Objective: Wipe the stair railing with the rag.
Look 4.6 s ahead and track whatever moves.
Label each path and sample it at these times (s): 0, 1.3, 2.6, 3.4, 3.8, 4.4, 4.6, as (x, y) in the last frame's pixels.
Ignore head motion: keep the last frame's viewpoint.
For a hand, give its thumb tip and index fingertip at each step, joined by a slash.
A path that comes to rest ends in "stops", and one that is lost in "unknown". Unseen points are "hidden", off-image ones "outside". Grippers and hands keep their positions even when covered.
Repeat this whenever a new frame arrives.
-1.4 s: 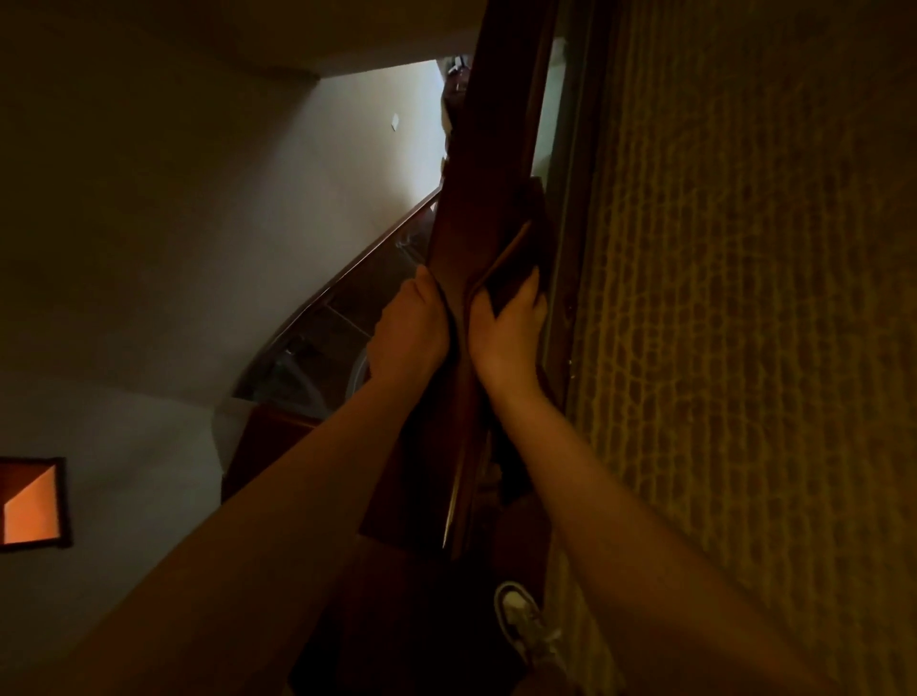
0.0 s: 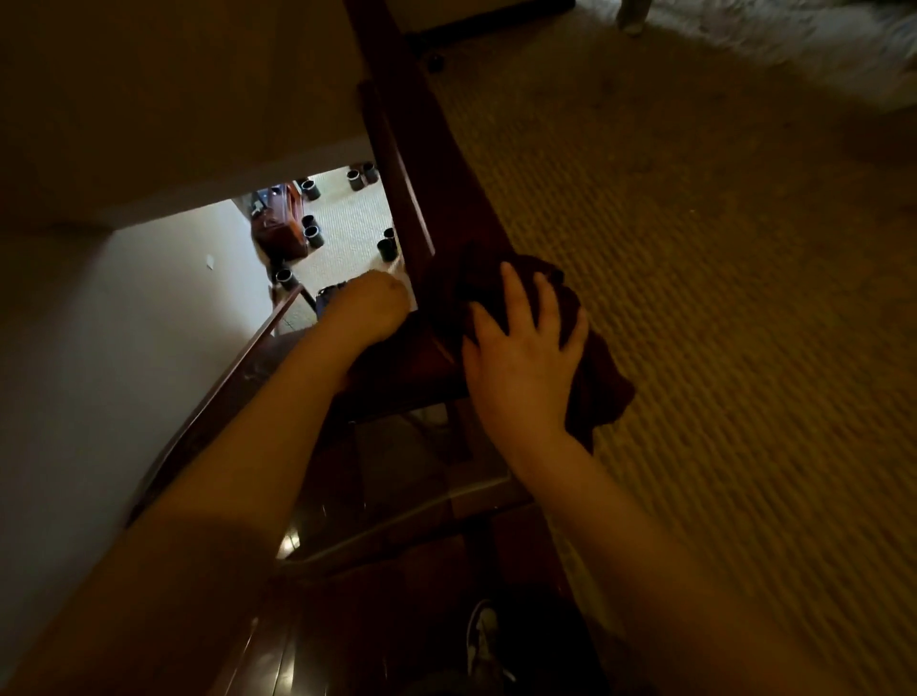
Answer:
dark maroon rag: (533, 327) (491, 315) (431, 393) (323, 396) (348, 394) (329, 391) (305, 431)
left hand: (393, 283)/(394, 304) (348, 284)/(363, 316) (359, 287)/(375, 320) (256, 334)/(293, 335) (228, 333)/(264, 342) (179, 370)/(219, 380) (175, 377)/(219, 385)
right hand: (467, 350)/(477, 315) (417, 293)/(437, 269) (365, 361)/(430, 344) (277, 397)/(305, 358) (257, 362)/(305, 349) (247, 373)/(294, 367) (206, 418)/(240, 396)

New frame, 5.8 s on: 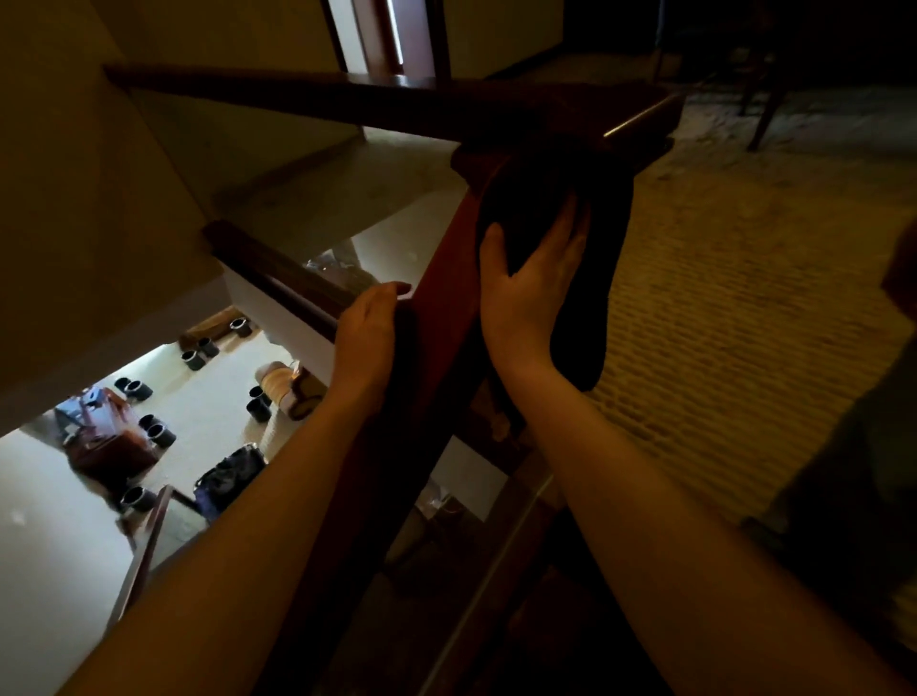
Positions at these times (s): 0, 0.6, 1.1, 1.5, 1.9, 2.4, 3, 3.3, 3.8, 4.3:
dark maroon rag: (552, 237) (427, 435) (400, 475) (310, 586) (330, 568) (295, 556) (327, 520) (333, 504) (240, 682) (242, 690)
left hand: (386, 279)/(416, 282) (320, 443)/(362, 453) (225, 480)/(275, 488) (159, 499)/(210, 507) (199, 505)/(238, 523) (222, 490)/(257, 496) (246, 552)/(250, 484) (262, 567)/(293, 502) (223, 633)/(244, 623) (203, 654)/(216, 686)
right hand: (493, 222)/(568, 190) (378, 450)/(452, 419) (280, 459)/(326, 457) (200, 613)/(225, 619) (219, 607)/(247, 590) (300, 527)/(336, 487) (327, 503)/(406, 481) (344, 496)/(384, 462) (234, 690)/(263, 646) (206, 678)/(217, 635)

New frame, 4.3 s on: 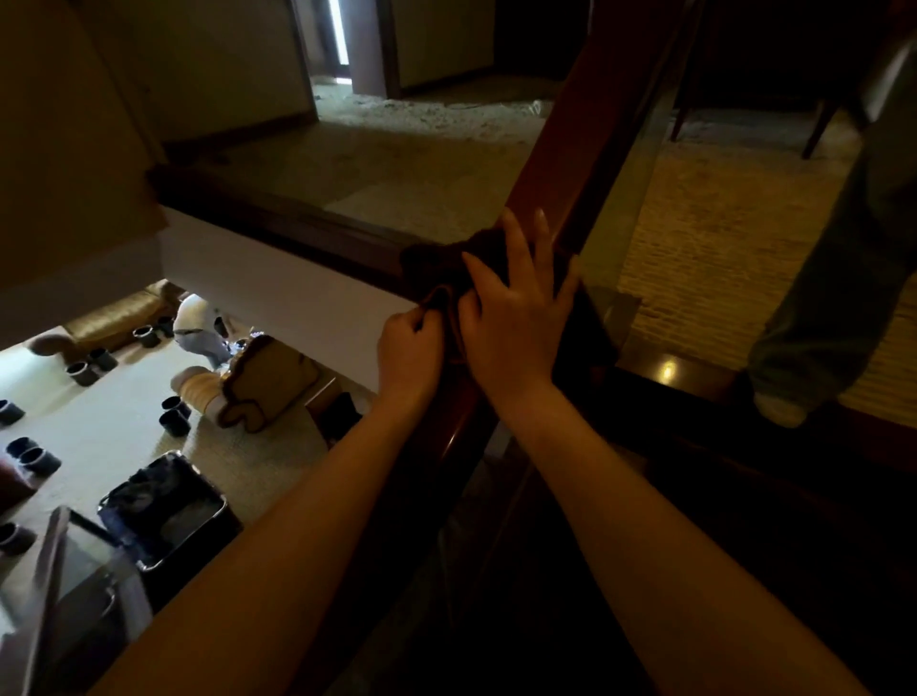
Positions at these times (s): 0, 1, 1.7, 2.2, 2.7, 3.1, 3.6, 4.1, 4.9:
dark maroon rag: (502, 301) (461, 389) (475, 369) (421, 447) (306, 600) (380, 554) (308, 633) (325, 584) (283, 657)
left hand: (432, 303)/(451, 330) (400, 403)/(417, 393) (417, 426)/(434, 387) (342, 462)/(382, 484) (317, 526)/(337, 510) (236, 602)/(268, 609) (204, 633)/(246, 619) (256, 612)/(307, 582) (237, 687)/(311, 622)
right hand: (473, 281)/(465, 257) (414, 365)/(424, 355) (457, 360)/(521, 312) (422, 441)/(472, 404) (310, 595)/(338, 554) (275, 547)/(317, 538) (235, 632)/(263, 590) (316, 581)/(375, 554) (276, 668)/(348, 647)

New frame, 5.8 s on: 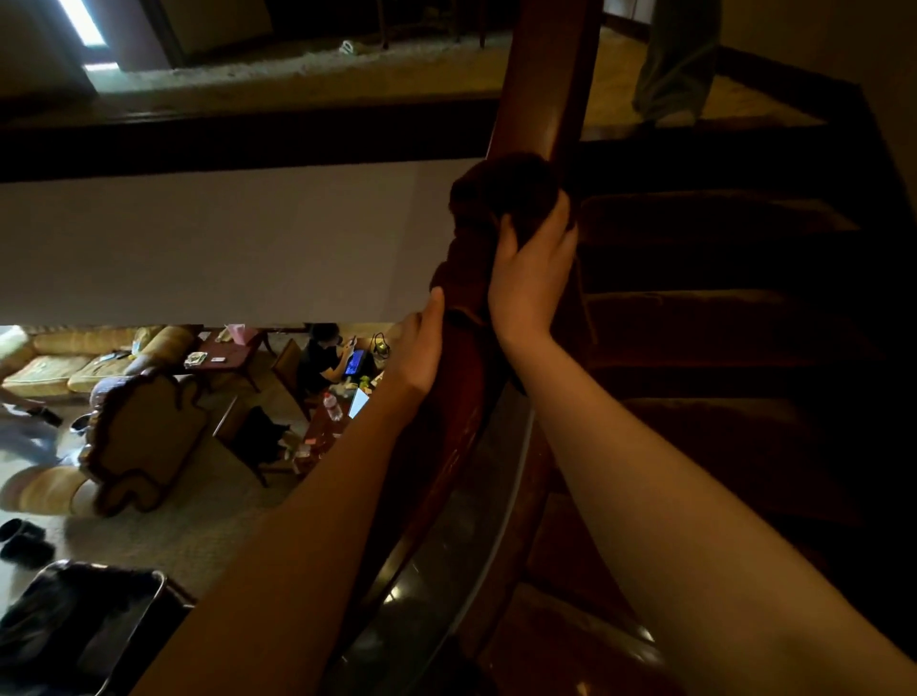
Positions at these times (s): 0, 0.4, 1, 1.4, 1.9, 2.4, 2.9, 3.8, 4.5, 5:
dark maroon rag: (494, 244) (478, 306) (455, 391) (473, 301) (458, 368) (431, 407) (390, 477) (366, 528) (336, 580) (384, 543)
left hand: (442, 279)/(440, 299) (414, 349)/(429, 351) (312, 420)/(344, 438) (402, 378)/(414, 391) (411, 374)/(433, 384) (365, 431)/(405, 430) (370, 436)/(385, 421) (304, 523)/(319, 520) (262, 613)/(287, 596) (325, 557)/(350, 509)

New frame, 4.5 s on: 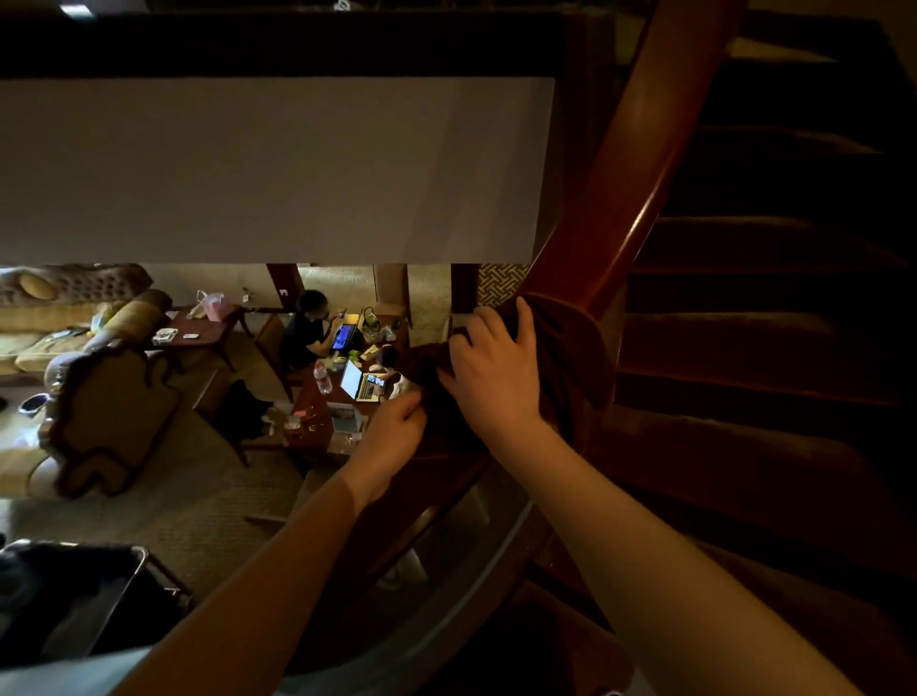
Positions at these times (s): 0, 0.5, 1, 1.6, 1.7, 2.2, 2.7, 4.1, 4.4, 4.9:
dark maroon rag: (509, 366) (581, 303) (544, 333) (545, 325) (539, 334) (503, 393) (502, 390) (412, 474) (409, 475) (403, 500)
left hand: (423, 410)/(441, 400) (520, 319)/(546, 267) (472, 294)/(493, 288) (484, 315)/(509, 322) (483, 314)/(514, 325) (460, 368)/(472, 373) (448, 372)/(457, 387) (341, 417)/(375, 436) (292, 451)/(330, 481) (289, 441)/(328, 473)
right hand: (445, 369)/(463, 354) (613, 278)/(657, 262) (562, 279)/(629, 278) (559, 274)/(628, 277) (555, 294)/(618, 294) (513, 353)/(572, 352) (509, 348)/(571, 347) (368, 434)/(376, 407) (327, 465)/(359, 456) (392, 440)/(398, 422)

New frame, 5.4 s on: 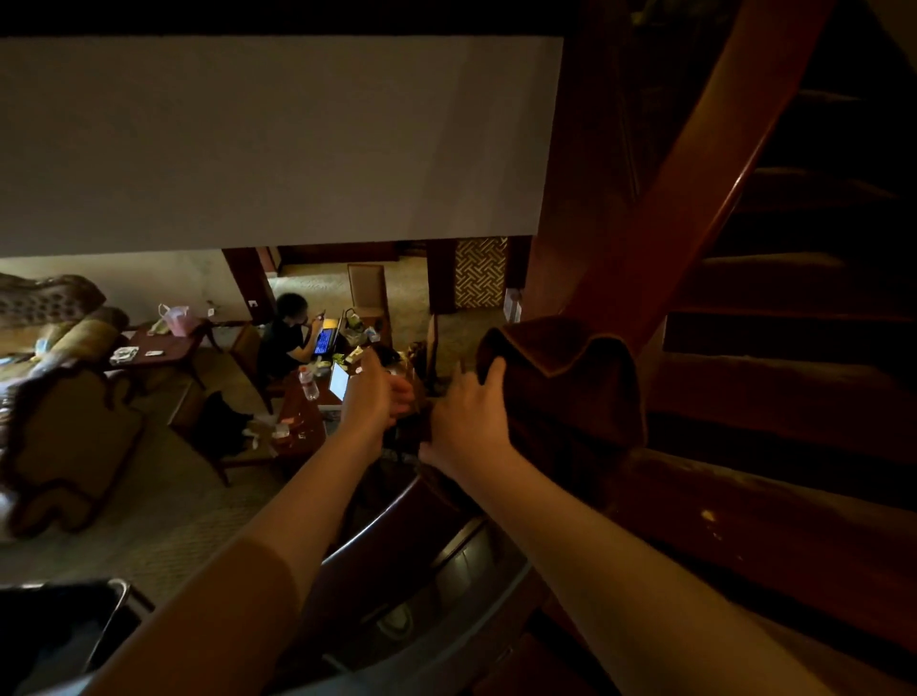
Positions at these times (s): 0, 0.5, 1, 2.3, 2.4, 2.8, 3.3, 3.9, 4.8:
dark maroon rag: (537, 402) (586, 348) (558, 386) (378, 556) (403, 539) (297, 617) (406, 548) (358, 601) (284, 658)
left hand: (368, 348)/(415, 387) (492, 324)/(518, 355) (500, 373)/(483, 385) unknown
right hand: (414, 435)/(445, 399) (559, 290)/(583, 256) (541, 363)/(628, 348) (355, 537)/(367, 488) (373, 501)/(398, 476) (233, 583)/(247, 613) (404, 501)/(415, 460) (353, 566)/(412, 558) (262, 637)/(321, 635)

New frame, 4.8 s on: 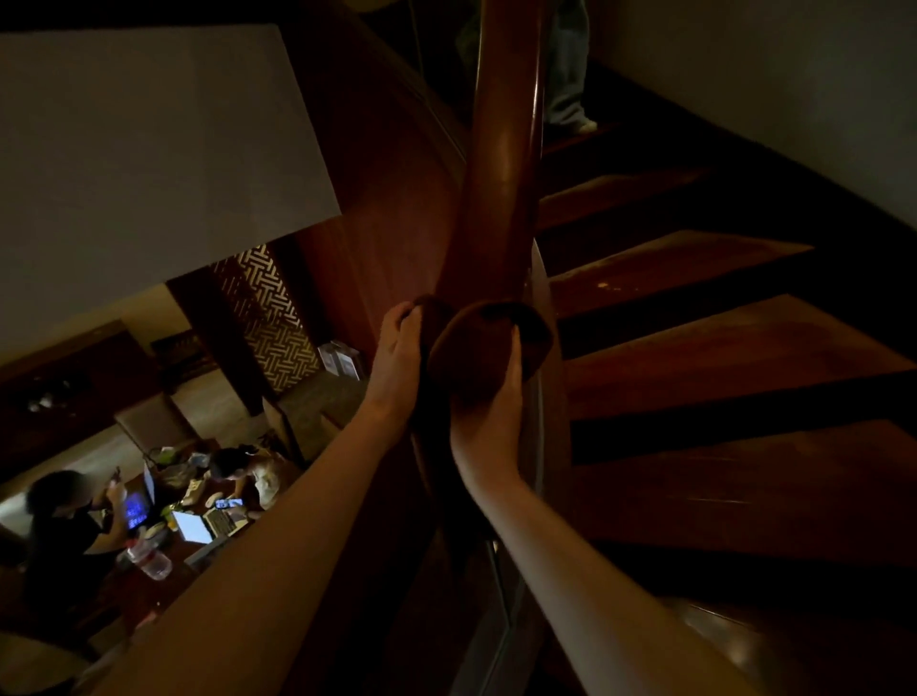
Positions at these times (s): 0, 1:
dark maroon rag: (476, 366) (373, 534)
left hand: (419, 303)/(417, 295) (282, 477)/(314, 480)
right hand: (443, 353)/(494, 313) (310, 513)/(325, 485)

